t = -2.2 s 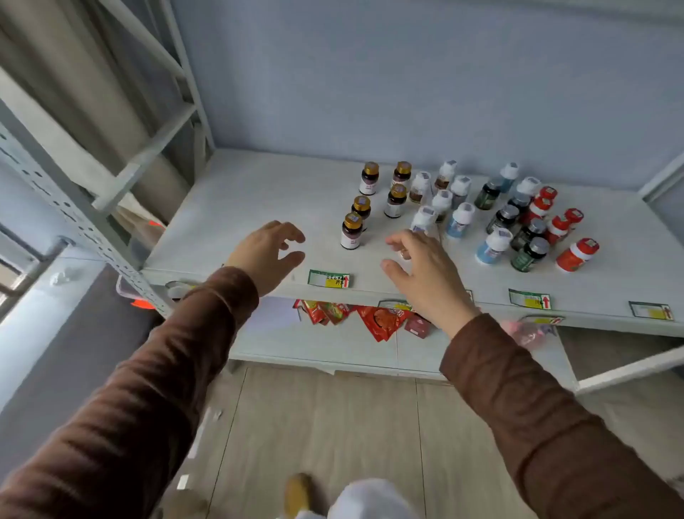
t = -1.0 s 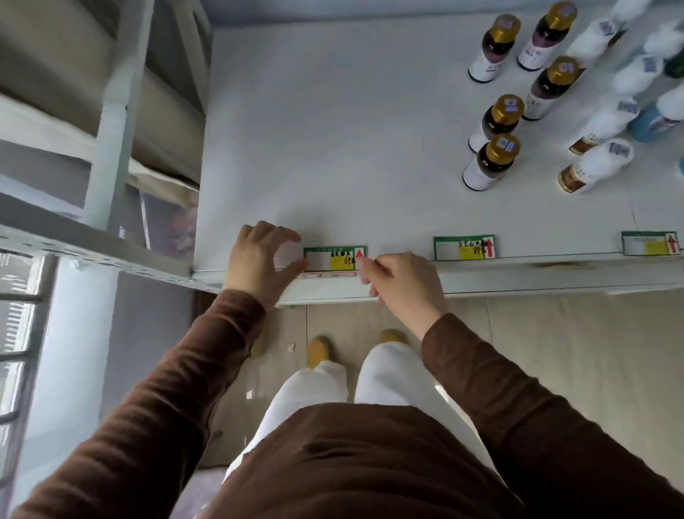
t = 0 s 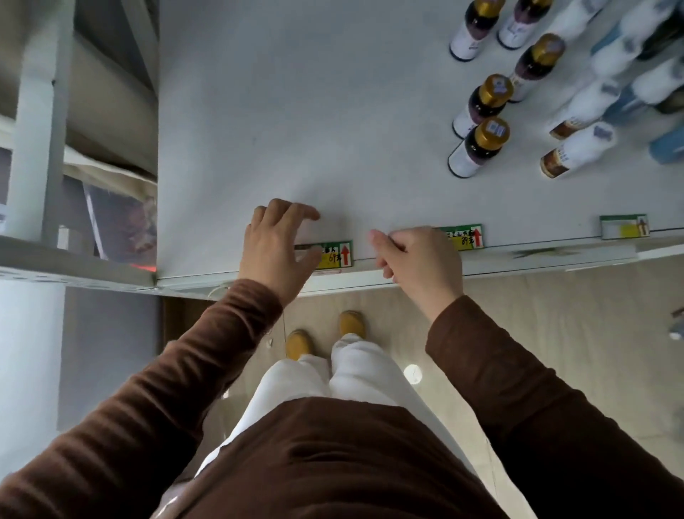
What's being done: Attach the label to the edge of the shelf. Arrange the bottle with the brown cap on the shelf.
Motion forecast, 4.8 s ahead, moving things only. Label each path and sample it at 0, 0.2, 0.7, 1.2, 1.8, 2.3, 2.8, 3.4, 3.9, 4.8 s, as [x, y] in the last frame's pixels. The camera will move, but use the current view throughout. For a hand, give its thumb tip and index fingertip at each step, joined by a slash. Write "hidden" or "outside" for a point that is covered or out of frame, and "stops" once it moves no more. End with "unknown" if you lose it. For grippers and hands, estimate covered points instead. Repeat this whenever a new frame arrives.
dark bottle with brown cap: [478, 148] [478, 148] [477, 147] [433, 108] [309, 171] [316, 195] hidden hidden [317, 191] [317, 191]
dark bottle with brown cap: [482, 105] [482, 105] [482, 105] [482, 105] [482, 105] [482, 105] [482, 105] [486, 81] [350, 38] [308, 130]
left hand: [315, 247]/[314, 219] [386, 206]/[381, 177] [479, 162]/[459, 149] [436, 130]/[429, 121] [302, 202]/[291, 169] [259, 187]/[257, 158] [437, 110]/[431, 75] [481, 117]/[467, 99] [323, 39]/[346, 54] [267, 147]/[265, 114]
right hand: [374, 230]/[384, 265] [460, 168]/[464, 172] [493, 153]/[477, 123] [441, 47]/[436, 60] [313, 171]/[302, 140] [315, 204]/[303, 157] [510, 88]/[501, 57] [501, 81]/[498, 48] outside [311, 134]/[301, 96]

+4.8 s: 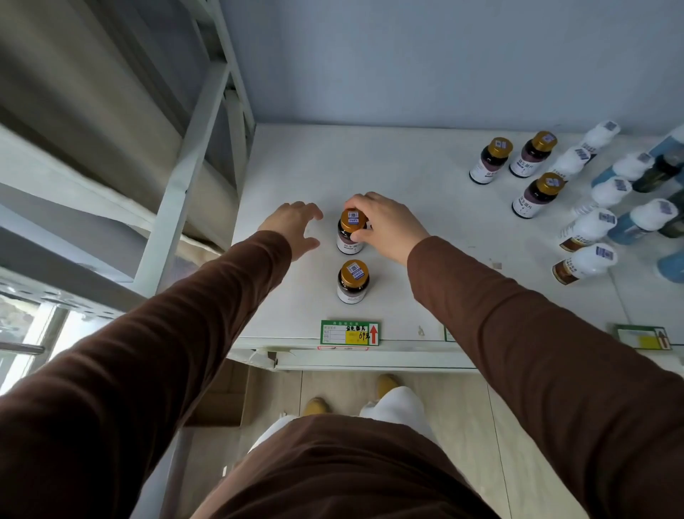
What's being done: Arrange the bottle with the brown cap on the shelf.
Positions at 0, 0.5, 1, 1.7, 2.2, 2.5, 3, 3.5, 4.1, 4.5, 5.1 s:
dark bottle with brown cap: [491, 161] [493, 160] [495, 159] [498, 137] [407, 133] [354, 172] [351, 191] stops
dark bottle with brown cap: [532, 154] [532, 154] [532, 154] [532, 154] [532, 154] [532, 154] [532, 154] [532, 154] [532, 154] [534, 148] [517, 122]
left hand: [317, 239]/[318, 215] [420, 178]/[418, 156] [491, 182]/[469, 163] [488, 135]/[492, 148] [403, 159]/[393, 136] [318, 182]/[321, 170] [314, 193]/[313, 181] [385, 144]/[385, 131] [519, 172]/[505, 154] [533, 169]/[523, 160] [524, 145]/[510, 125]
right hand: [353, 234]/[349, 207] [475, 163]/[473, 142] [518, 156]/[495, 133] [517, 96]/[516, 112] [420, 120]/[415, 105] [358, 168]/[354, 147] [352, 193]/[351, 169] [441, 150]/[440, 134] [561, 146]/[549, 124] [543, 149]/[540, 133] [538, 105]/[522, 91]

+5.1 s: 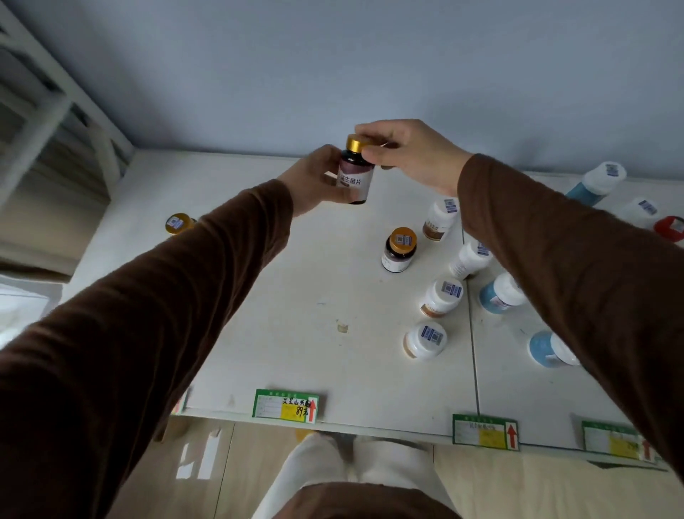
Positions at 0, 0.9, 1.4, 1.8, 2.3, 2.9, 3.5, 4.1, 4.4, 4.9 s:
dark bottle with brown cap: [355, 170] [204, 191] stops
dark bottle with brown cap: [399, 249] [399, 249] [399, 249] [397, 249] [396, 248] [399, 222] [335, 169] [221, 147] [222, 156] [220, 154]
left hand: [358, 198]/[350, 172] [156, 200]/[158, 184] [153, 187]/[158, 172] [236, 190]/[243, 170] [372, 261]/[370, 237] [391, 232]/[400, 230] [344, 204]/[319, 169] [183, 154]/[185, 140] [184, 167]/[185, 155] [174, 161]/[176, 145]
right hand: [365, 155]/[357, 135] [188, 195]/[196, 174] [184, 188]/[196, 161] [282, 197]/[287, 177] [401, 245]/[398, 221] [399, 198]/[405, 203] [341, 157]/[345, 137] [205, 144]/[212, 124] [207, 154]/[213, 133] [212, 150]/[217, 123]

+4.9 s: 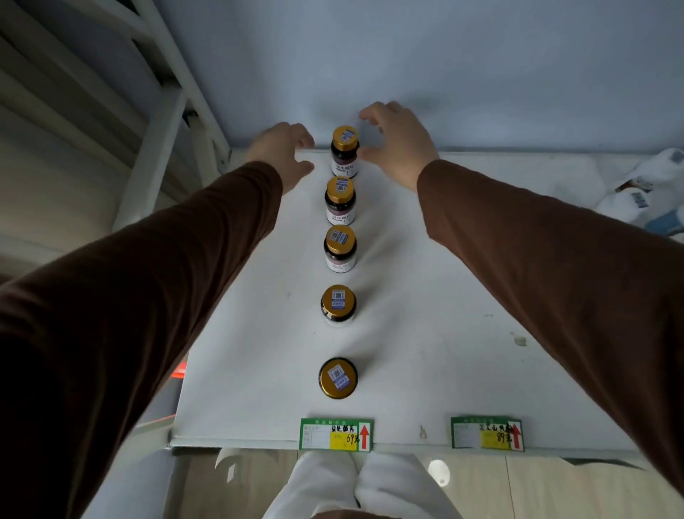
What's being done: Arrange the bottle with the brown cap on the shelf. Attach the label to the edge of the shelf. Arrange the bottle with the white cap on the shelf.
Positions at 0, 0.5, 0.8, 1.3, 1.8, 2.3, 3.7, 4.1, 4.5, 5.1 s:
white bottle with brown label: [640, 353] [640, 353] [640, 353] [640, 353] [640, 353] [640, 353] outside [596, 350] [507, 394] [498, 395]
left hand: [310, 163]/[309, 144] [417, 248]/[418, 212] [487, 399]/[480, 363] [476, 445]/[459, 413] [466, 442]/[460, 419] [511, 422]/[505, 394] outside/[656, 322] [582, 394]/[563, 355] [450, 384]/[450, 347] [446, 359]/[447, 324]
right hand: [363, 149]/[364, 117] [478, 252]/[471, 227] [552, 404]/[541, 381] [531, 454]/[524, 493] [523, 447]/[511, 485] [615, 436]/[616, 459] outside [617, 361]/[604, 328] [513, 407]/[507, 374] [522, 402]/[520, 358]

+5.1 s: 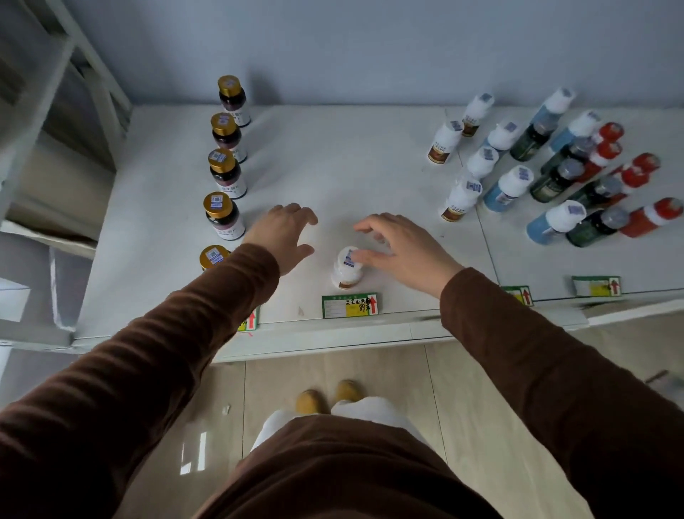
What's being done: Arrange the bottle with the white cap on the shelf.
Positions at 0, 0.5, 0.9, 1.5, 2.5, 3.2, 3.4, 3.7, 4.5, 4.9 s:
white bottle with brown label: [461, 199] [461, 199] [463, 197] [443, 153] [343, 223] stops
white bottle with brown label: [445, 141] [445, 141] [445, 141] [445, 141] [445, 141] [445, 140] [434, 143] [443, 130] [417, 121] [350, 175]
left hand: [312, 246]/[313, 221] [423, 205]/[422, 179] [463, 219]/[447, 200] [435, 154]/[437, 163] [325, 196]/[328, 179] [447, 161]/[430, 143] [454, 157]/[437, 145] [459, 140]/[451, 143] [424, 142]/[410, 115] [316, 167]/[313, 152]
right hand: [352, 254]/[357, 230] [479, 185]/[475, 168] [472, 200]/[460, 176] [454, 113]/[452, 127] [349, 229]/[333, 201] [463, 128]/[447, 111] [457, 141]/[439, 124] [458, 111]/[452, 106] [434, 107]/[421, 90] [357, 173]/[345, 151]

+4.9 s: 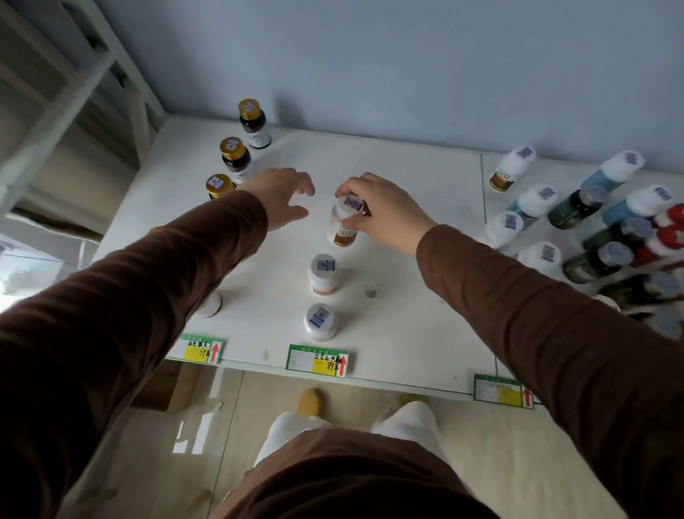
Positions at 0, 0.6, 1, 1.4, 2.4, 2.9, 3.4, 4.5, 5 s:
white bottle with brown label: [345, 220] [332, 231] [333, 237] [333, 237] [333, 237] [333, 237] [333, 237] [333, 237] hidden
white bottle with brown label: [501, 229] [501, 229] [501, 229] [498, 232] [532, 172] [443, 161] [337, 185] hidden [348, 183]
left hand: [307, 208]/[310, 191] [296, 221]/[299, 201] [380, 202]/[384, 181] [467, 248]/[464, 226] [519, 180]/[537, 189] [430, 193]/[426, 165] [305, 182]/[306, 172] [426, 159]/[427, 142] [508, 189]/[491, 172]
right hand: [347, 223]/[339, 197] [331, 240]/[329, 203] [429, 216]/[430, 199] [510, 232]/[497, 210] [556, 124]/[562, 152] [450, 151]/[448, 134] [335, 187]/[340, 168] [471, 147]/[474, 137] [528, 171]/[516, 146]

